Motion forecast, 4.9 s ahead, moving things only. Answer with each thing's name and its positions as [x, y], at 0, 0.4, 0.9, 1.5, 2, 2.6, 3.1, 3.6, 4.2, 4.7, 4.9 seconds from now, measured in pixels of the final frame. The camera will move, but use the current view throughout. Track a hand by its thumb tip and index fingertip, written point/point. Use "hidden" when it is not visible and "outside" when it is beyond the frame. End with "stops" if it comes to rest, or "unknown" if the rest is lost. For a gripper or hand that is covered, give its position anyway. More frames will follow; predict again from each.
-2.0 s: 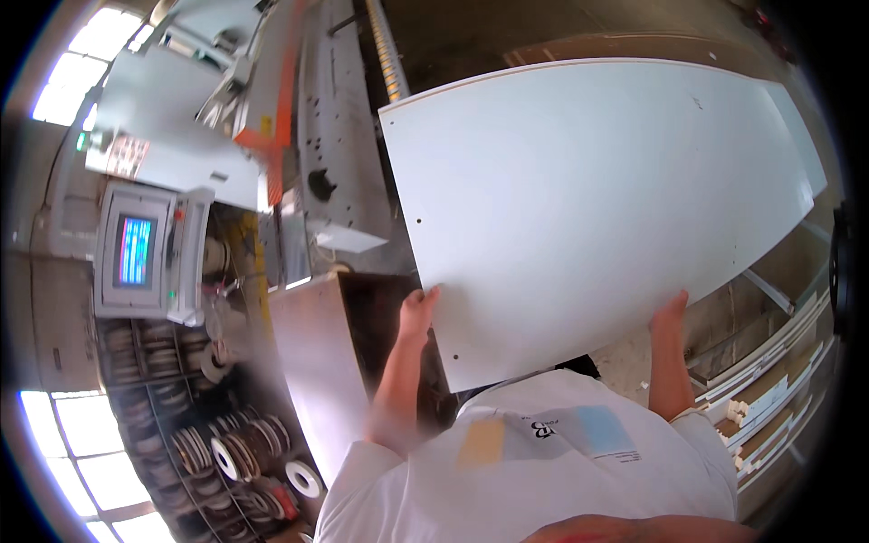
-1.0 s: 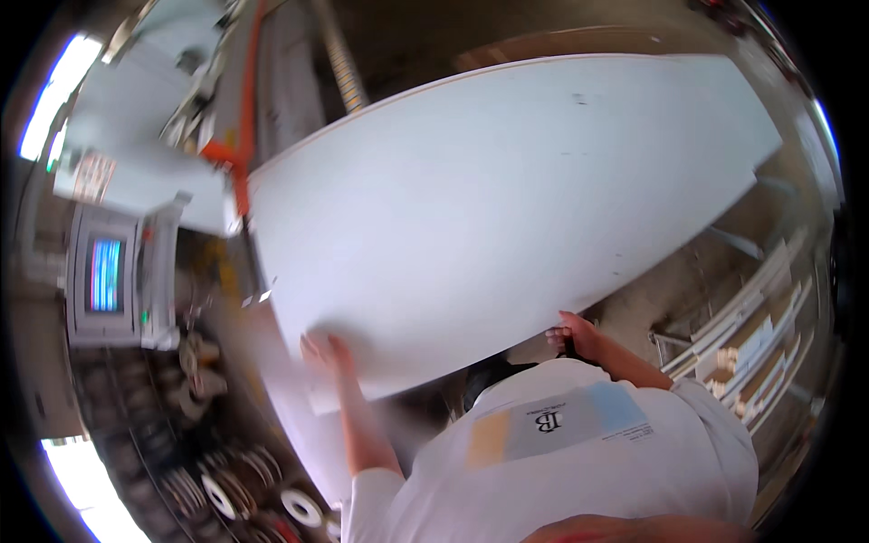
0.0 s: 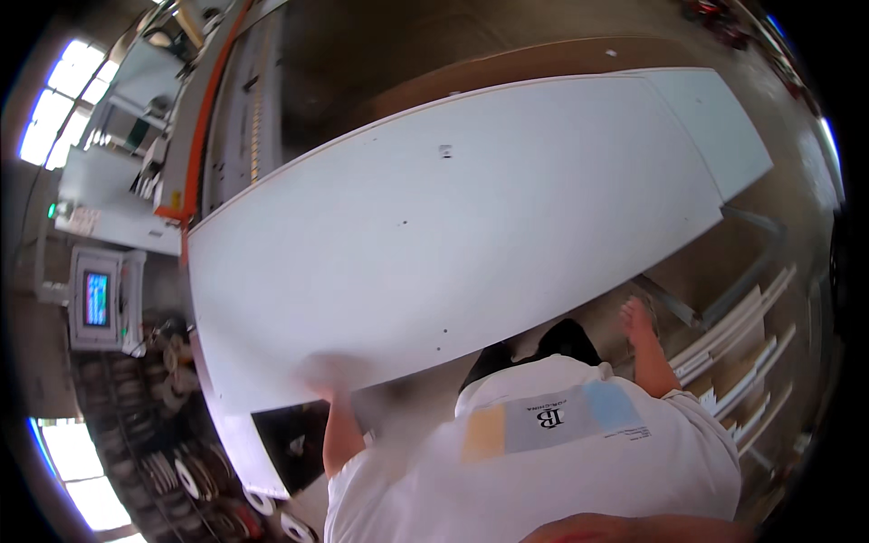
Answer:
long white panel with drill holes: [475, 217] [478, 193] [487, 168] [477, 181] [434, 212] [450, 247] [440, 234] [474, 185] stops
small white grooved panel: hidden hidden hidden hidden hidden [508, 271] [508, 271] [508, 271] [508, 271] [508, 271] [500, 246]
left hand: [331, 359]/[311, 360] [367, 354]/[338, 358] [367, 339]/[339, 349] [354, 324]/[333, 330] [358, 319]/[336, 325] [351, 304]/[330, 310] [353, 278]/[330, 280] [451, 360]/[454, 364] [431, 352]/[431, 353] [456, 284]/[456, 285] [457, 261]/[456, 264]
right hand: [633, 299]/[629, 306] [638, 241]/[628, 244] [649, 228]/[639, 233] [659, 217]/[650, 225] [654, 211]/[646, 221] [647, 200]/[639, 210] [635, 194]/[632, 200] [582, 320]/[582, 319] [587, 388]/[583, 390] [558, 427]/[554, 428] [536, 412]/[534, 414]

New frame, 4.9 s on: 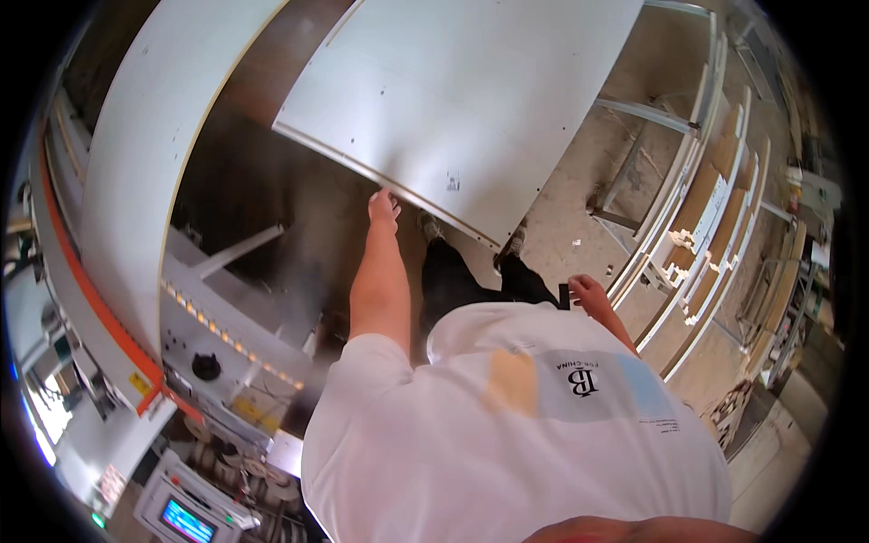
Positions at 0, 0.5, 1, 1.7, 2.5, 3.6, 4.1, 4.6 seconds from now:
small white grooved panel: [414, 152] [403, 125] [398, 181] [299, 353] [239, 366] [204, 276] [79, 177] [79, 177]
left hand: [385, 189]/[388, 191] [386, 167]/[388, 166] [386, 204]/[386, 201] [339, 351]/[342, 337] [277, 400]/[272, 399] [200, 355]/[200, 348] [280, 330]/[284, 319] [332, 305]/[337, 298]
right hand: [572, 281]/[570, 282] [559, 317]/[558, 317] [566, 249]/[548, 253] [419, 196]/[424, 203] [263, 265]/[274, 265] [201, 199]/[215, 200] [404, 240]/[412, 248] [509, 296]/[502, 301]

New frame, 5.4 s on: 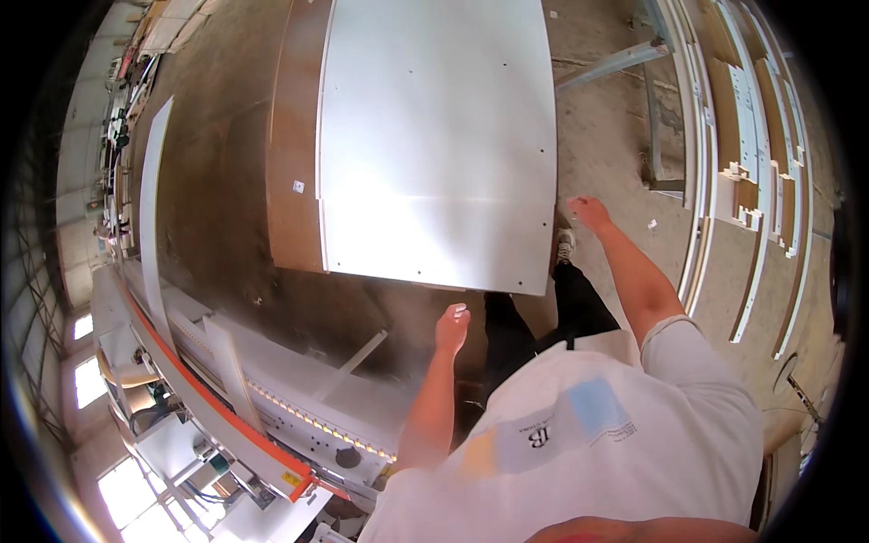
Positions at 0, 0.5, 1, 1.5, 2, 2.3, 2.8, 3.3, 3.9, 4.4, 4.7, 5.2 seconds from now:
large white panel with drill holes: [441, 68] [427, 80] [435, 71] [456, 51] [480, 49] [543, 42] [590, 97] [347, 175] [349, 130] [398, 131] [403, 133] [425, 147]
left hand: [466, 312]/[462, 307] [351, 195]/[330, 192] [342, 188]/[322, 185] [378, 206]/[354, 194] [405, 237]/[381, 220] [468, 271]/[446, 247] [501, 300]/[495, 284] [384, 457]/[375, 444] [303, 393]/[304, 380] [444, 357]/[449, 353] [447, 331]/[453, 333] [425, 322]/[437, 320]
right hand: [569, 203]/[572, 204] [562, 187]/[576, 193] [567, 186]/[575, 195] [599, 181]/[607, 194] [651, 219]/[655, 235] [741, 297]/[745, 325] outside [402, 428]/[400, 392] [490, 310]/[515, 279] [546, 315]/[561, 305] [585, 280]/[603, 270] [583, 232]/[602, 235]

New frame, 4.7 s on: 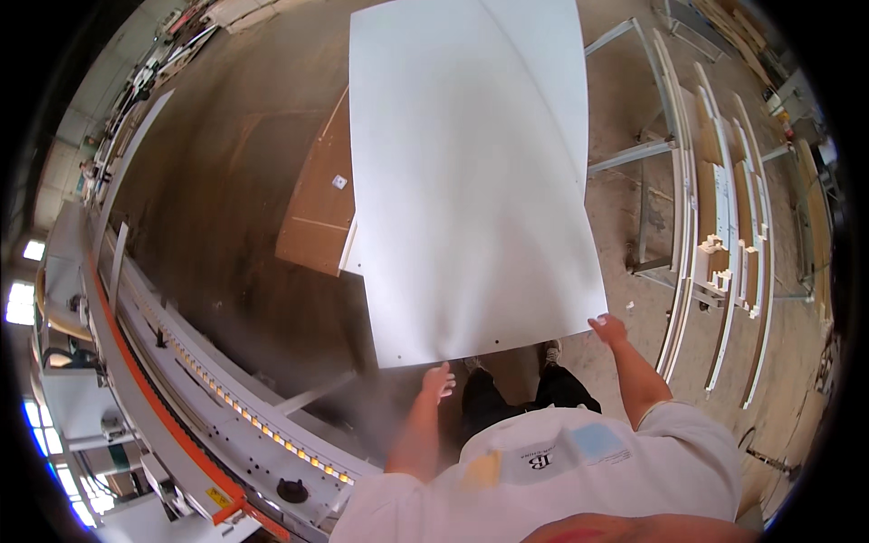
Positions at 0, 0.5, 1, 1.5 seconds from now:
large white panel with drill holes: [464, 163] [470, 185] [480, 210] [443, 274]
left hand: [447, 363]/[449, 368] [426, 349]/[437, 351] [446, 377]/[454, 381] [419, 422]/[418, 431]
right hand: [589, 322]/[601, 318] [587, 284]/[598, 293] [602, 315]/[609, 325] [500, 410]/[505, 419]

